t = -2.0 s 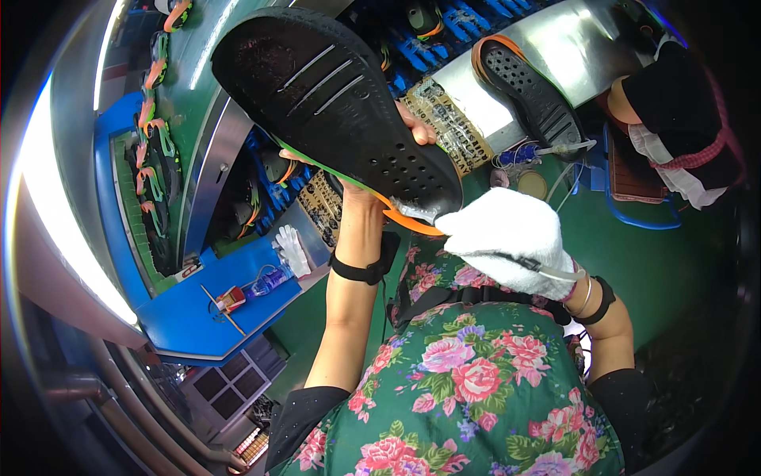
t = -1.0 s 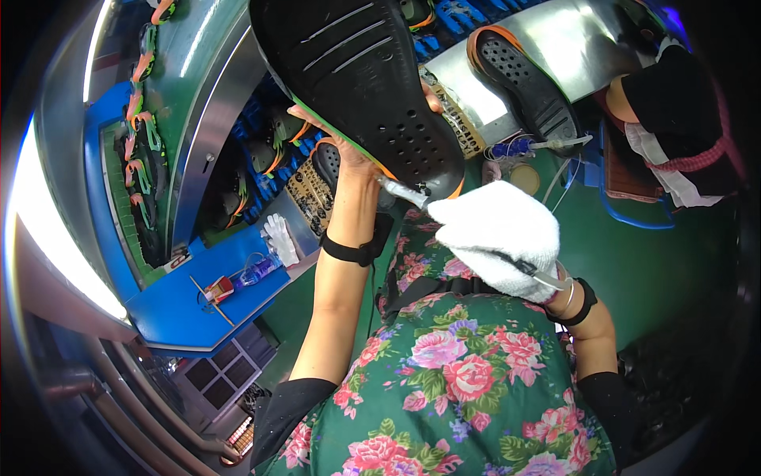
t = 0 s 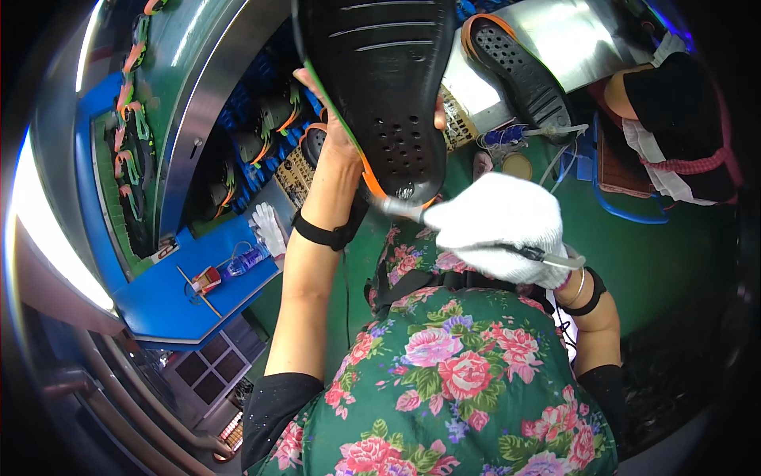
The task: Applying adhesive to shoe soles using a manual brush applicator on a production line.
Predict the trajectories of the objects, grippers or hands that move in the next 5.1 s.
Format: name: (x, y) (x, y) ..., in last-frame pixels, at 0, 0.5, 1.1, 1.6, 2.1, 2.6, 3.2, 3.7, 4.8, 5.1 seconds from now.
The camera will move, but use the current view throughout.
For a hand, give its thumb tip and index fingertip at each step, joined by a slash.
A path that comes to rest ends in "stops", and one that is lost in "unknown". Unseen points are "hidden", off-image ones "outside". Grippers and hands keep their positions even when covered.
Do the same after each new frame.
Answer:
black shoe sole with orange and green trim: (383, 83) (470, 94) (450, 112) (446, 88) (463, 108) (463, 114) (412, 84) (386, 48) (374, 47) (399, 47)
tube-fed glue brush: (458, 230) (457, 213) (525, 119) (537, 128) (526, 70) (505, 106) (470, 96) (437, 147) (460, 178) (465, 192)
left hand: (275, 77)/(416, 31) (414, 45)/(451, 59) (418, 104)/(458, 101) (342, 116)/(414, 76) (402, 125)/(484, 104) (405, 134)/(474, 121) (367, 97)/(445, 71) (341, 77)/(432, 38) (313, 73)/(410, 13) (328, 70)/(437, 18)
right hand: (458, 249)/(444, 236) (460, 252)/(435, 235) (518, 141)/(509, 118) (522, 144)/(525, 111) (516, 113)/(494, 74) (499, 151)/(477, 118) (477, 132)/(460, 106) (437, 165)/(420, 149) (458, 189)/(456, 186) (460, 208)/(456, 199)

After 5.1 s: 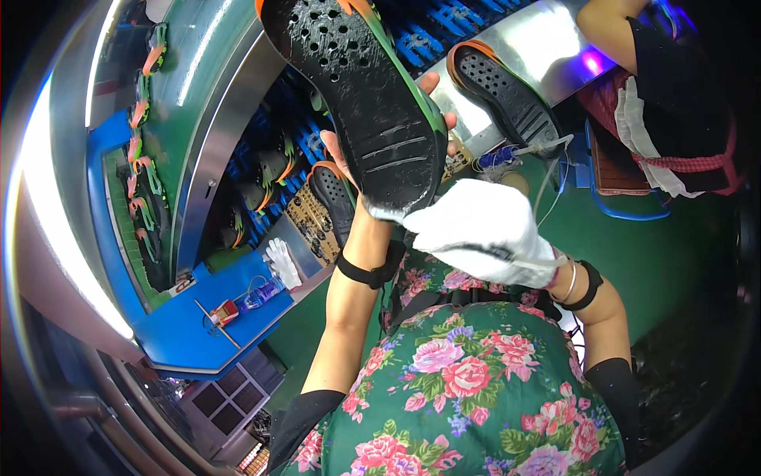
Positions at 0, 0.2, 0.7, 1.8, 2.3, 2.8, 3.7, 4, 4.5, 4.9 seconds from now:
black shoe sole with orange and green trim: (366, 101) (376, 104) (402, 109) (431, 103) (449, 130) (390, 89) hidden hidden hidden hidden
black shoe sole with orange and green trim: hidden hidden hidden hidden hidden hidden hidden hidden outside (261, 152)
tube-fed glue brush: (438, 233) (449, 203) (442, 218) (453, 217) (521, 60) (444, 184) (451, 158) (460, 158) (481, 169) (492, 145)
left hand: (306, 133)/(398, 66) (310, 136)/(408, 75) (323, 119)/(443, 90) (361, 103)/(416, 92) (390, 128)/(461, 122) (339, 115)/(404, 86) (166, 194)/(183, 155) (207, 29)/(208, 27) outside (180, 162)/(175, 145)
right hand: (435, 248)/(429, 241) (447, 216)/(448, 213) (446, 241)/(425, 232) (456, 237)/(446, 230) (518, 73)/(499, 52) (440, 200)/(432, 188) (442, 167)/(432, 151) (459, 160)/(452, 143) (481, 174)/(475, 158) (494, 154)/(487, 136)

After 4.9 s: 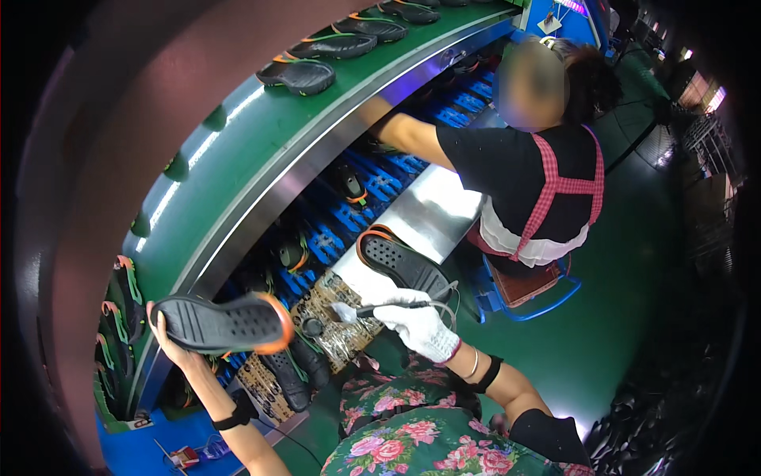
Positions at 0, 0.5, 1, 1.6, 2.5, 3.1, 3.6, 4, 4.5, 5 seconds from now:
black shoe sole with orange and green trim: (221, 324) (342, 367) (330, 334) (345, 332) (327, 325) (313, 320) (307, 309) (298, 304) (293, 305) (290, 297)
tube-fed glue brush: (377, 311) (338, 326) (340, 311) (326, 320) (323, 314) (333, 334) (340, 333) (347, 353) (357, 346) (362, 349)
left hand: (161, 314)/(157, 299) (280, 331)/(318, 313) (273, 326)/(311, 293) (292, 341)/(331, 309) (284, 329)/(320, 296) (278, 326)/(329, 297) (260, 316)/(327, 289) (253, 314)/(320, 283) (240, 316)/(310, 284) (234, 314)/(311, 279)
right hand: (379, 316)/(373, 305) (336, 335)/(325, 316) (338, 314)/(330, 306) (341, 339)/(320, 325) (336, 337)/(317, 324) (341, 341)/(325, 330) (344, 355)/(327, 343) (352, 365)/(335, 356) (364, 361)/(354, 351) (370, 363)/(359, 354)

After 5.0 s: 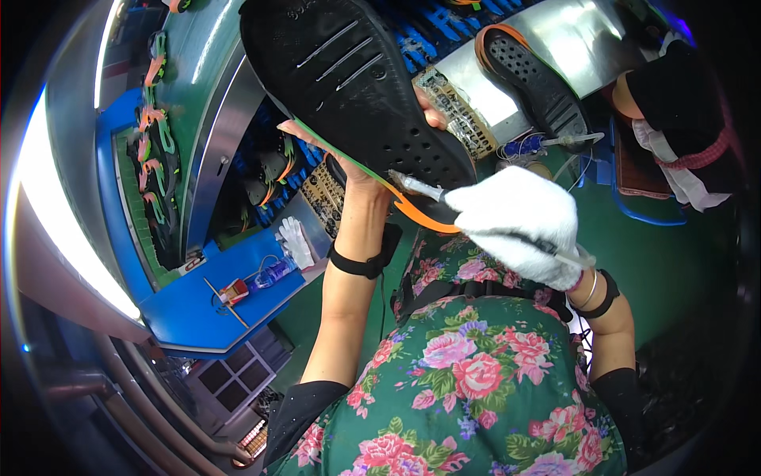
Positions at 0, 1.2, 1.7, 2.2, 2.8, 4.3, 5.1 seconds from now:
black shoe sole with orange and green trim: (363, 107) (364, 78) (381, 69) (384, 67) (433, 83) (463, 118) (512, 126)
tube-fed glue brush: (470, 211) (481, 222) (481, 211) (495, 215) (501, 204) (531, 159) (569, 79)
left hand: (272, 140)/(401, 80) (272, 117)/(414, 69) (278, 101)/(426, 53) (363, 78)/(441, 64) (327, 49)/(465, 34) (440, 128)/(471, 125) (471, 135)/(525, 121)
right hand: (474, 233)/(464, 220) (481, 246)/(466, 240) (486, 245)/(472, 233) (500, 236)/(494, 216) (497, 237)/(484, 220) (521, 182)/(503, 158) (563, 129)/(546, 79)

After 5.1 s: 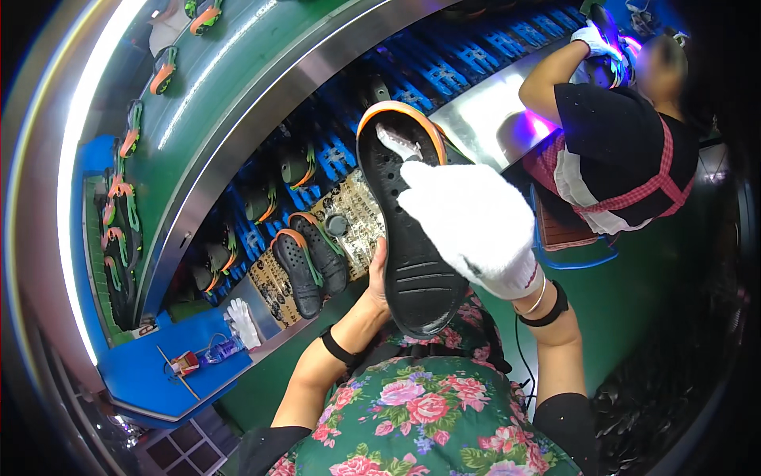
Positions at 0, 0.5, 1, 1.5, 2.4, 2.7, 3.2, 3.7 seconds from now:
black shoe sole with orange and green trim: (413, 220) (403, 209) (372, 190) (353, 171) (369, 168) (364, 173) (379, 177) (408, 182)
tube-fed glue brush: (434, 184) (415, 228) (424, 211) (401, 267) (411, 259) (417, 279) (432, 263) (426, 270)
left hand: (376, 232)/(428, 213) (352, 222)/(416, 207) (337, 196)/(406, 171) (323, 183)/(405, 154) (333, 181)/(420, 153) (348, 184)/(405, 155) (319, 183)/(417, 151) (348, 157)/(424, 160)
right hand: (433, 222)/(410, 190) (416, 248)/(402, 234) (432, 235)/(418, 220) (409, 282)/(388, 264) (417, 273)/(402, 259) (417, 292)/(408, 286) (435, 297)/(430, 289) (431, 292)/(414, 282)

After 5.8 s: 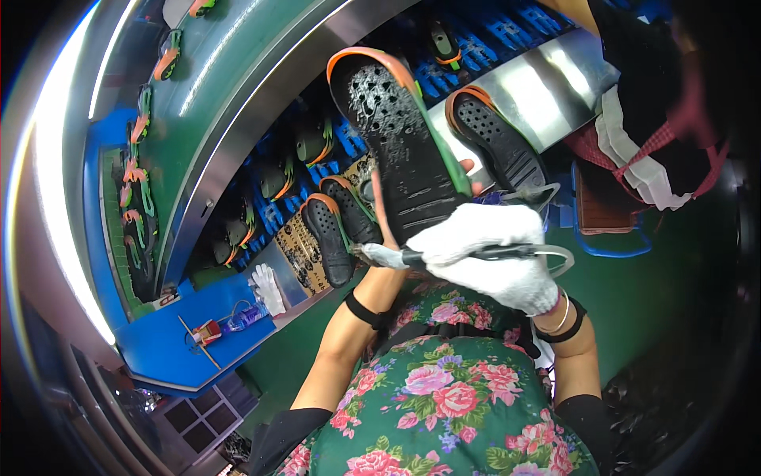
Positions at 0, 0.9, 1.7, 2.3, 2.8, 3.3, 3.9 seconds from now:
black shoe sole with orange and green trim: (407, 155) (268, 202) hidden hidden hidden hidden hidden
black shoe sole with orange and green trim: hidden hidden hidden outside (312, 222) (412, 246) (397, 205)
tube-fed glue brush: (430, 257) (504, 200) (445, 206) (475, 205) (491, 169) (418, 206) (383, 144)
left hand: (366, 170)/(445, 148) (217, 264)/(295, 184) (184, 112)/(210, 86) (232, 18)/(232, 12) (228, 192)/(251, 177) (345, 216)/(430, 206) (328, 206)/(396, 161)
right hand: (444, 257)/(444, 245) (519, 203)/(518, 192) (446, 211)/(436, 192) (485, 205)/(479, 188) (504, 186)/(501, 152) (422, 219)/(415, 197) (402, 176)/(374, 154)

